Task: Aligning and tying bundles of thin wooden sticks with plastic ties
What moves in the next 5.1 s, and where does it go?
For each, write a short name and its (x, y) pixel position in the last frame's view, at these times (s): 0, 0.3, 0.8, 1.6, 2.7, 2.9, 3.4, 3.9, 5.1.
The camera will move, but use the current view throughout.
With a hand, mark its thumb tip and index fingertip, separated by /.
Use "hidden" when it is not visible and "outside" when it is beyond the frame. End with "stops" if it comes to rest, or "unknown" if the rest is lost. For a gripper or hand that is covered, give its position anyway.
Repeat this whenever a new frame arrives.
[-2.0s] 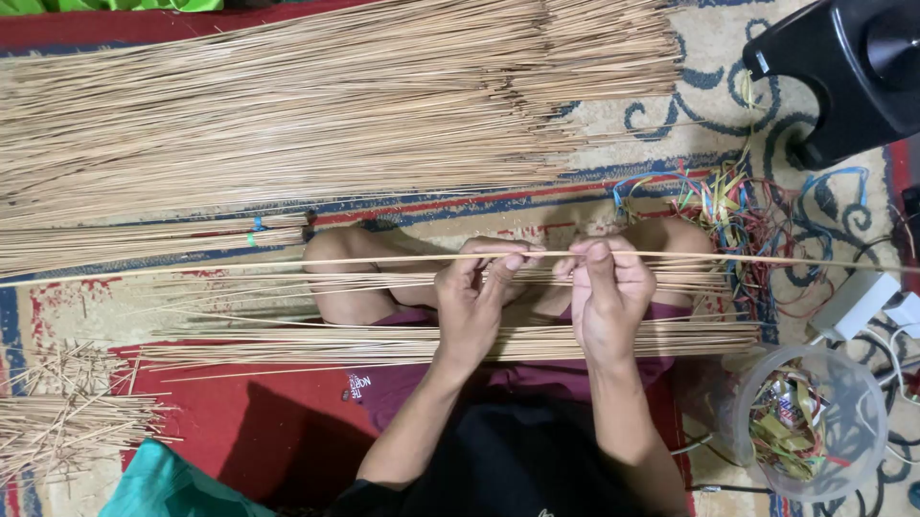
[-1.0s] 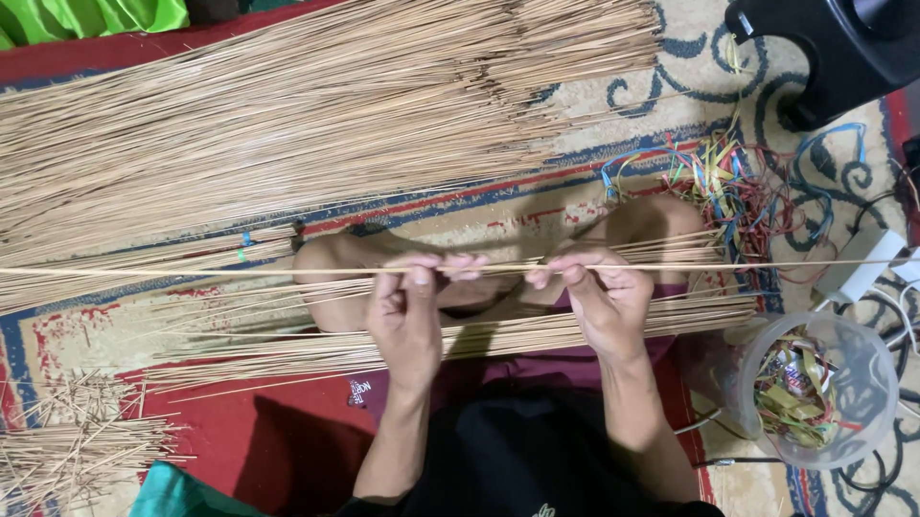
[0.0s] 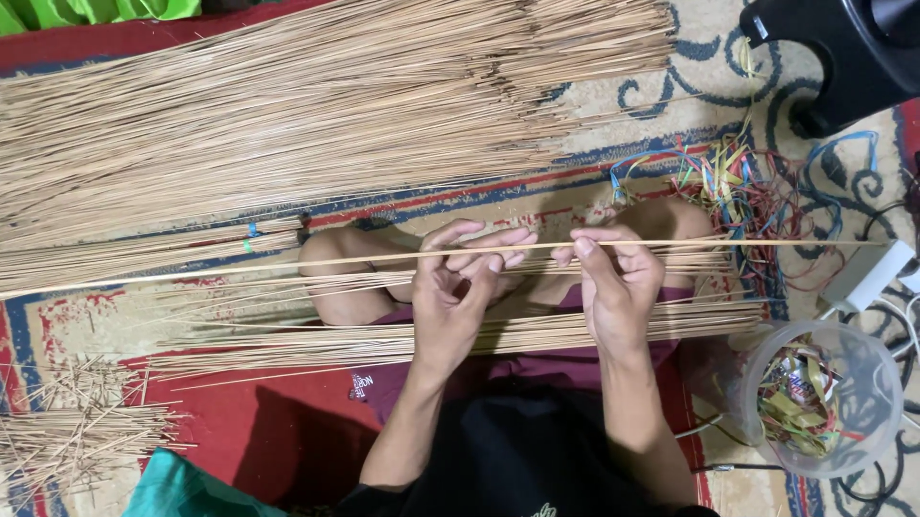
long thin wooden stick: (431, 254) (434, 256) (423, 254) (403, 251) (375, 249) (359, 247) (333, 248) (334, 266) (342, 325)
left hand: (504, 259)/(481, 228) (496, 254)/(470, 232) (481, 253)/(454, 238) (465, 247)/(449, 235) (487, 244)/(460, 234) (478, 243)/(456, 234) (470, 243)/(453, 241) (468, 250)/(449, 250) (510, 265)/(493, 274)
right hand: (580, 244)/(577, 235) (571, 248)/(567, 238) (565, 249)/(558, 246) (639, 230)/(633, 231) (581, 244)/(559, 239) (595, 239)/(576, 242) (581, 244)/(563, 240) (605, 251)/(596, 246) (597, 244)/(592, 246)

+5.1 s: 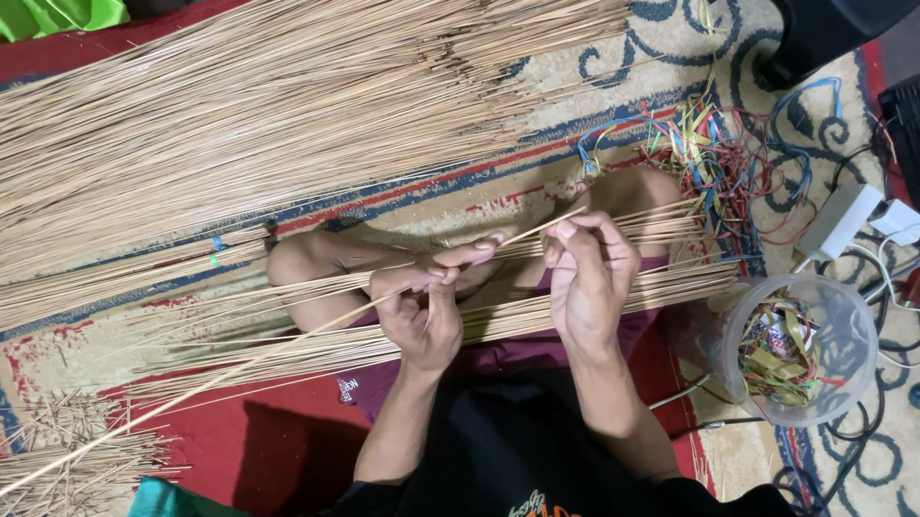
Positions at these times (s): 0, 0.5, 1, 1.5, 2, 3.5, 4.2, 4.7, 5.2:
long thin wooden stick: (302, 337) (289, 289) (287, 266) (293, 264) (280, 260) (429, 266) hidden hidden hidden
left hand: (468, 258)/(452, 269) (426, 253)/(406, 254) (419, 241)/(401, 245) (426, 240)/(407, 243) (442, 235)/(428, 236) (412, 278)/(422, 286) (441, 298)/(431, 268) (362, 199)/(353, 203) (312, 141)/(330, 157)
right hand: (561, 225)/(556, 228) (573, 222)/(535, 228) (515, 245)/(498, 263) (551, 225)/(534, 225) (551, 225)/(526, 204) (590, 244)/(588, 221) (547, 258)/(546, 208) (479, 133)/(487, 135) (493, 118)/(490, 116)

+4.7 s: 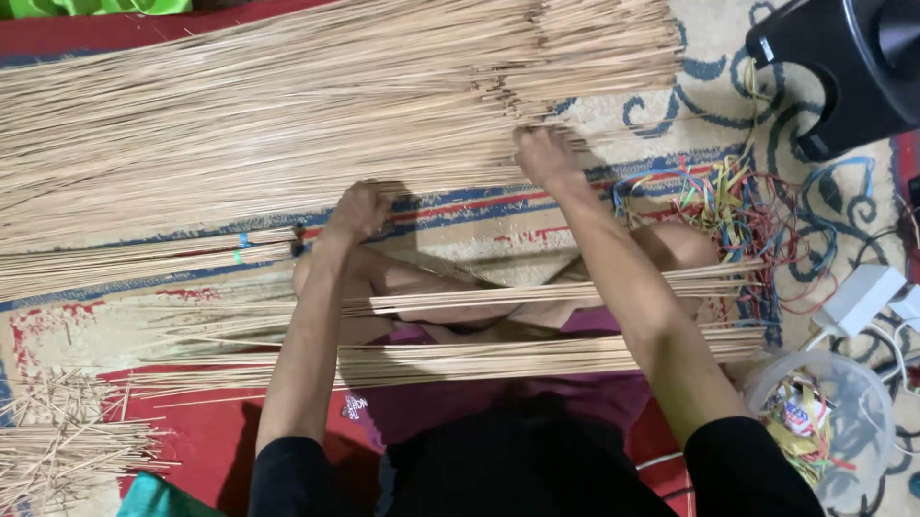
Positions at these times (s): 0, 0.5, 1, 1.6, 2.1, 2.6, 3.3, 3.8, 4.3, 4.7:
long thin wooden stick: hidden hidden (558, 158) (552, 246) (565, 285) (591, 314) (599, 326) (609, 342) (610, 328) (618, 335)
left hand: (392, 211)/(381, 213) (353, 149)/(366, 166) (384, 170)/(409, 171) (460, 242)/(485, 246) (481, 297)/(499, 290) (485, 330)/(513, 325) (491, 343)/(491, 337) (451, 326)/(463, 343) (488, 330)/(482, 324) (482, 317)/(481, 331)
right hand: (516, 162)/(523, 164) (540, 153)/(537, 150) (682, 136)/(656, 149) (641, 220)/(621, 232) (637, 267)/(620, 274) (620, 296)/(593, 300) (613, 315)/(590, 317) (585, 342)/(569, 336) (604, 328)/(587, 322) (593, 335)/(579, 330)

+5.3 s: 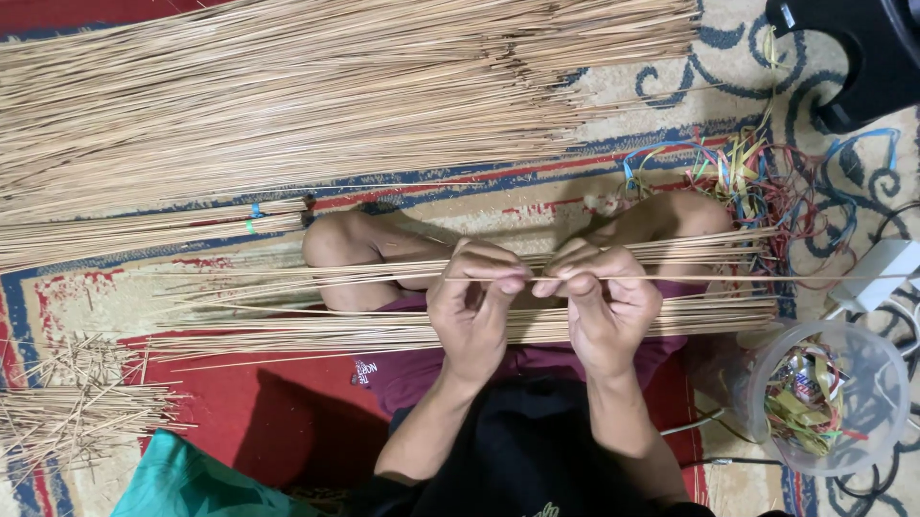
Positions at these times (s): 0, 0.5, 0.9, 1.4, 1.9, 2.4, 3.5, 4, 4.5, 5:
long thin wooden stick: (618, 279) (598, 268) (594, 271) (595, 266) (586, 258) (589, 264) (600, 263) (605, 272) (596, 273) (583, 270)
left hand: (519, 271)/(520, 278) (526, 272)/(516, 267) (550, 277)/(549, 281) (517, 265)/(514, 267) (490, 254)/(484, 256) (502, 244)/(491, 252) (512, 261)/(493, 260) (498, 254)/(486, 255) (528, 267)/(504, 267) (489, 251)/(456, 254)
right hand: (577, 277)/(565, 278) (568, 265)/(560, 267) (597, 256)/(565, 271) (579, 260)/(565, 256) (598, 249)/(574, 253) (539, 266)/(540, 265) (580, 261)/(566, 262) (558, 272)/(555, 276) (577, 277)/(571, 277) (588, 280)/(562, 271)

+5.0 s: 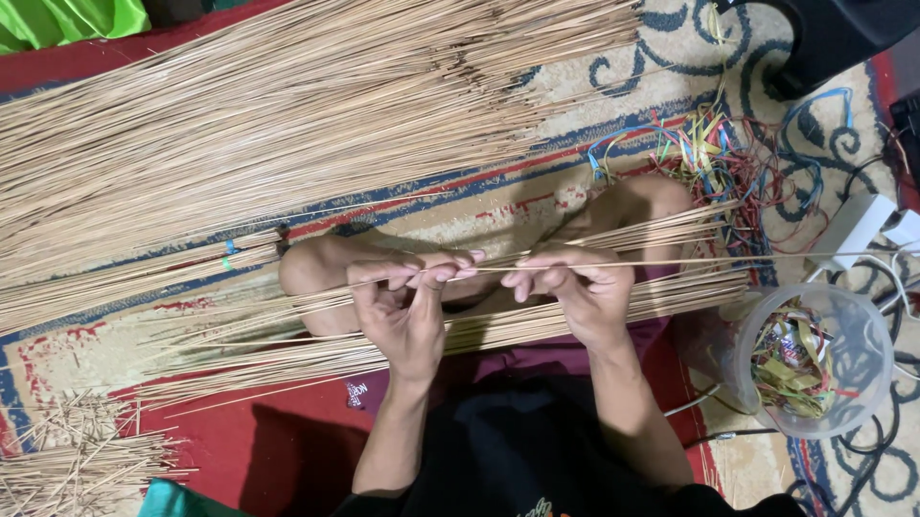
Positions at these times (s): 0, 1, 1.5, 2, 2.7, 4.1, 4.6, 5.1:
long thin wooden stick: (539, 267) (519, 271) (493, 272) (487, 268) (493, 258) (485, 266) stops
left hand: (446, 260)/(414, 267) (478, 269)/(444, 269) (486, 271)/(453, 271) (462, 264)/(434, 265) (457, 258)/(439, 255) (401, 267)/(395, 257) (460, 262)/(438, 262) (462, 262)/(449, 262)
right hand: (544, 277)/(520, 270) (533, 275)/(511, 264) (535, 277)/(531, 272) (555, 255)/(533, 268) (550, 257)/(529, 252) (536, 266)/(518, 257) (543, 265)/(524, 261) (519, 272)/(513, 265)

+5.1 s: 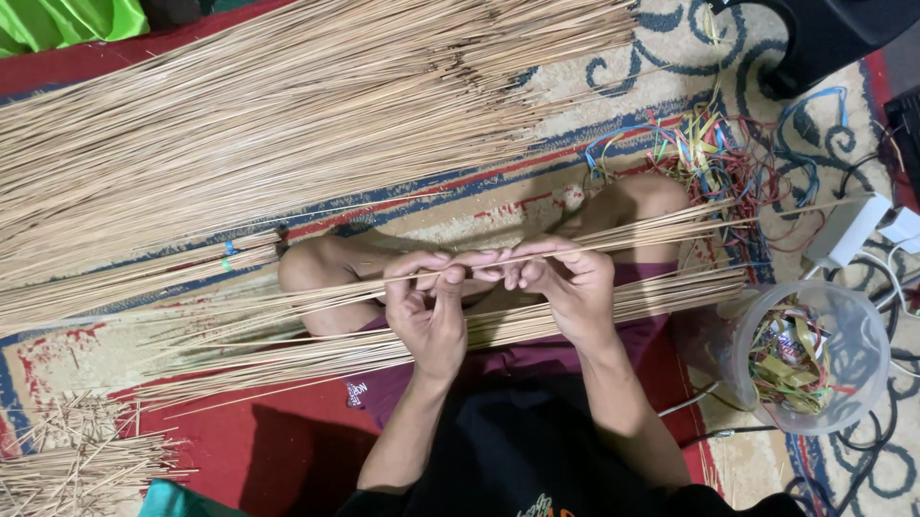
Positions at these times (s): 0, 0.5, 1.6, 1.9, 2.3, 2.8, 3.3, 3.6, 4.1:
long thin wooden stick: (482, 264) (473, 262) (471, 262) (472, 261) (474, 269) (468, 300) (459, 276) (465, 276) (470, 279)
left hand: (461, 259)/(448, 259) (443, 255)/(452, 254) (436, 258)/(444, 253) (429, 260)/(438, 258) (453, 262)/(457, 263) (482, 305)/(491, 305) (446, 281)/(446, 272) (466, 273)/(468, 275) (462, 277)/(475, 282)
right hand: (517, 269)/(511, 263) (543, 259)/(527, 252) (515, 260)/(511, 244) (514, 258)/(509, 255) (527, 256)/(521, 245) (544, 248)/(533, 256) (555, 253)/(528, 258) (523, 291)/(524, 264) (530, 255)/(523, 259)

